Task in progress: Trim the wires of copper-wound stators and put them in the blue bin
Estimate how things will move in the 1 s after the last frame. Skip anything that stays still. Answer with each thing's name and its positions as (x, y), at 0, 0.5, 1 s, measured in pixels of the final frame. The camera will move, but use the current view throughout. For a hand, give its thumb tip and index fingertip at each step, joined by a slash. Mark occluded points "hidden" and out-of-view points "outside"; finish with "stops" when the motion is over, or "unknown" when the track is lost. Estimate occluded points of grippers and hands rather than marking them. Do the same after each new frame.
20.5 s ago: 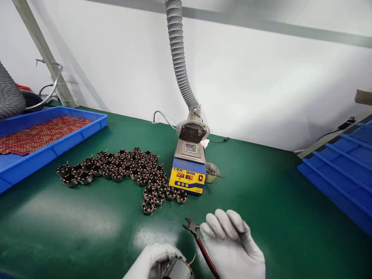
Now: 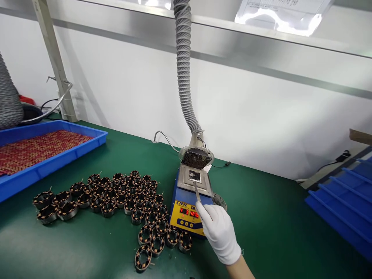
thin metal scraper: (197, 193) (228, 209) (224, 214)
right hand: (208, 209)/(196, 203) (241, 213)/(235, 214) (229, 229)/(234, 221)

